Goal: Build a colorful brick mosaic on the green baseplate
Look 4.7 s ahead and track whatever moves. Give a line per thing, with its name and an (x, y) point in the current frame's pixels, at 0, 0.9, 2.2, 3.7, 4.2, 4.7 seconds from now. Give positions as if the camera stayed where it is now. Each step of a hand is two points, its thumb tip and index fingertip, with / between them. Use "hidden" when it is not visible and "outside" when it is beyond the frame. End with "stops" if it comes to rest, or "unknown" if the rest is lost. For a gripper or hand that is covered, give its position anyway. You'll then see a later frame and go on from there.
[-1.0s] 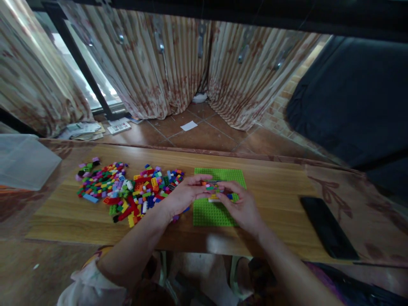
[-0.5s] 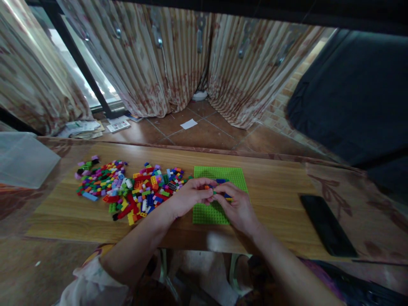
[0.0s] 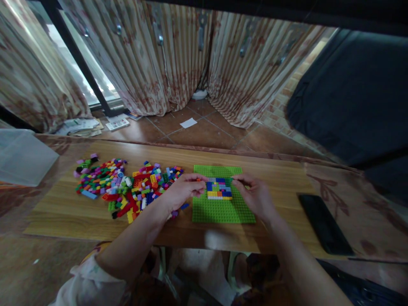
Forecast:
small orange brick: (204, 183) (200, 181) (199, 183) hidden hidden (210, 189)
left hand: (209, 186)/(210, 182) (208, 188)/(210, 185) (206, 188)/(209, 187) (209, 182)/(210, 182) (215, 192)/(217, 182) (216, 197)/(222, 184)
right hand: (233, 182)/(230, 182) (222, 189)/(219, 193) (220, 188)/(218, 192) (225, 190)/(218, 190) (213, 193)/(210, 188) (214, 192)/(213, 195)

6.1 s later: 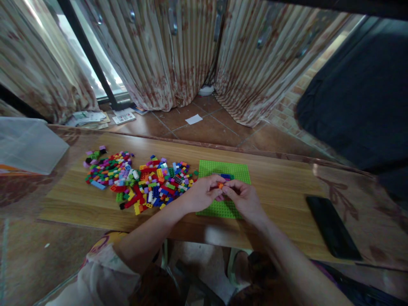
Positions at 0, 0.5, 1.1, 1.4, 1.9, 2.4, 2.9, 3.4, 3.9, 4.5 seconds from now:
small orange brick: (221, 185) (215, 179) (212, 179) stops
small pink brick: (224, 186) (237, 181) (230, 186) (229, 185) (230, 186) (229, 185) (229, 185) (234, 180) (231, 182) (230, 183)
left hand: (226, 192)/(229, 187) (220, 186)/(222, 180) (216, 185)/(218, 179) stops
right hand: (222, 187)/(222, 192) (235, 181)/(236, 182) (231, 186)/(227, 187) (231, 186)/(225, 188) (232, 187)/(225, 187) (231, 187)/(226, 187) (229, 188)/(227, 186) (233, 183)/(231, 180) (230, 185)/(229, 183) (230, 185)/(228, 184)

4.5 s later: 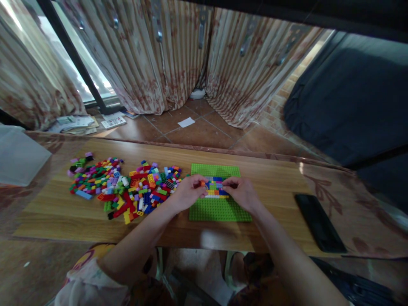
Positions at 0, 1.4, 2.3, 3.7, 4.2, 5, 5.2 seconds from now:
small orange brick: (203, 184) (212, 186) (183, 168) hidden (189, 211) (185, 209) (185, 209)
left hand: (207, 190)/(209, 184) (216, 189)/(216, 193) (185, 168)/(189, 164) (207, 195)/(208, 197) (178, 166)/(180, 168) (145, 143)/(149, 144) (92, 130)/(99, 133)
right hand: (223, 187)/(221, 187) (211, 194)/(211, 198) (194, 214)/(187, 214) (198, 200)/(200, 190) (188, 216)/(185, 208) stops

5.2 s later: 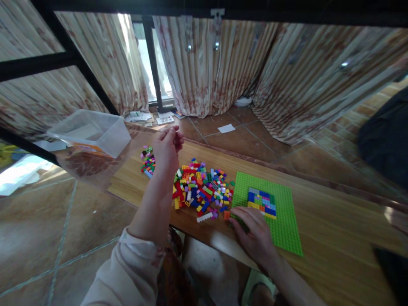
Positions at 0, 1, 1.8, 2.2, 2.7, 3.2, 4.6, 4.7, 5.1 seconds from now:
yellow brick: hidden hidden hidden hidden hidden hidden (302, 192) (297, 191) (284, 195)
pile of assorted colorful bricks: (201, 189) (201, 189) (205, 187) (197, 196) (195, 197) (196, 199) (230, 190) stops
left hand: (176, 125)/(179, 129) (120, 125)/(119, 123) (123, 128)/(123, 124) (126, 127)/(125, 124) (131, 128)/(129, 124) (135, 126)/(133, 123) (251, 186)/(253, 186) (251, 187)/(254, 187) (253, 188)/(256, 188)
right hand: (232, 220)/(230, 212) (227, 215)/(226, 209) (172, 195)/(171, 192) (187, 175)/(186, 170) (194, 177)/(189, 178) (190, 171)/(182, 169) (298, 190)/(294, 185) (295, 191)/(292, 187) (288, 196)/(279, 191)

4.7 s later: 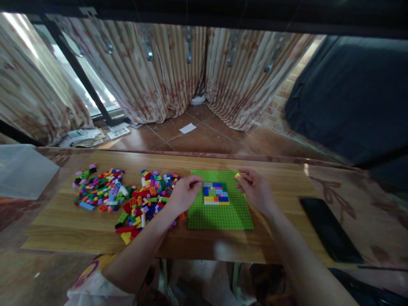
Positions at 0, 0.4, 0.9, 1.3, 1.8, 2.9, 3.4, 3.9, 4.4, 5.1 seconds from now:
yellow brick: (238, 176) (232, 182) (225, 185) (223, 185) (222, 186) hidden (223, 187) stops
left hand: (202, 185)/(205, 184) (202, 185)/(206, 185) (204, 187)/(208, 187) (204, 187)/(209, 188) (204, 188)/(209, 188) (167, 164)/(171, 163) (169, 167)/(173, 165) (164, 204)/(168, 202) (163, 200)/(168, 201) (172, 186)/(175, 185)
right hand: (236, 177)/(236, 173) (235, 182)/(229, 180) (227, 185)/(221, 179) (225, 187)/(221, 182) (223, 187)/(221, 184) (217, 187)/(213, 185) (183, 224)/(177, 216) (184, 223)/(179, 217) stops

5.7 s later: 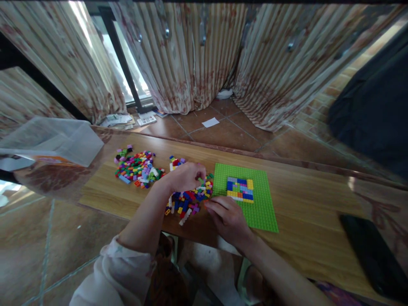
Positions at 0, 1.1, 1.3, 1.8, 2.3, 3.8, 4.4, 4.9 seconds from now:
long white brick: (186, 217) hidden hidden hidden (237, 186) (248, 182) stops
left hand: (199, 183)/(204, 183) (197, 168)/(201, 170) (199, 169)/(202, 170) (201, 170)/(205, 171) (229, 184)/(237, 181) (239, 184)/(249, 175) (241, 187)/(250, 177) (241, 189)/(247, 170)
right hand: (210, 210)/(204, 206) (191, 230)/(180, 221) (189, 228)/(181, 222) (189, 222)/(186, 220) (239, 186)/(234, 186) (246, 189)/(248, 194) (256, 179)/(250, 173) (249, 181)/(243, 177)

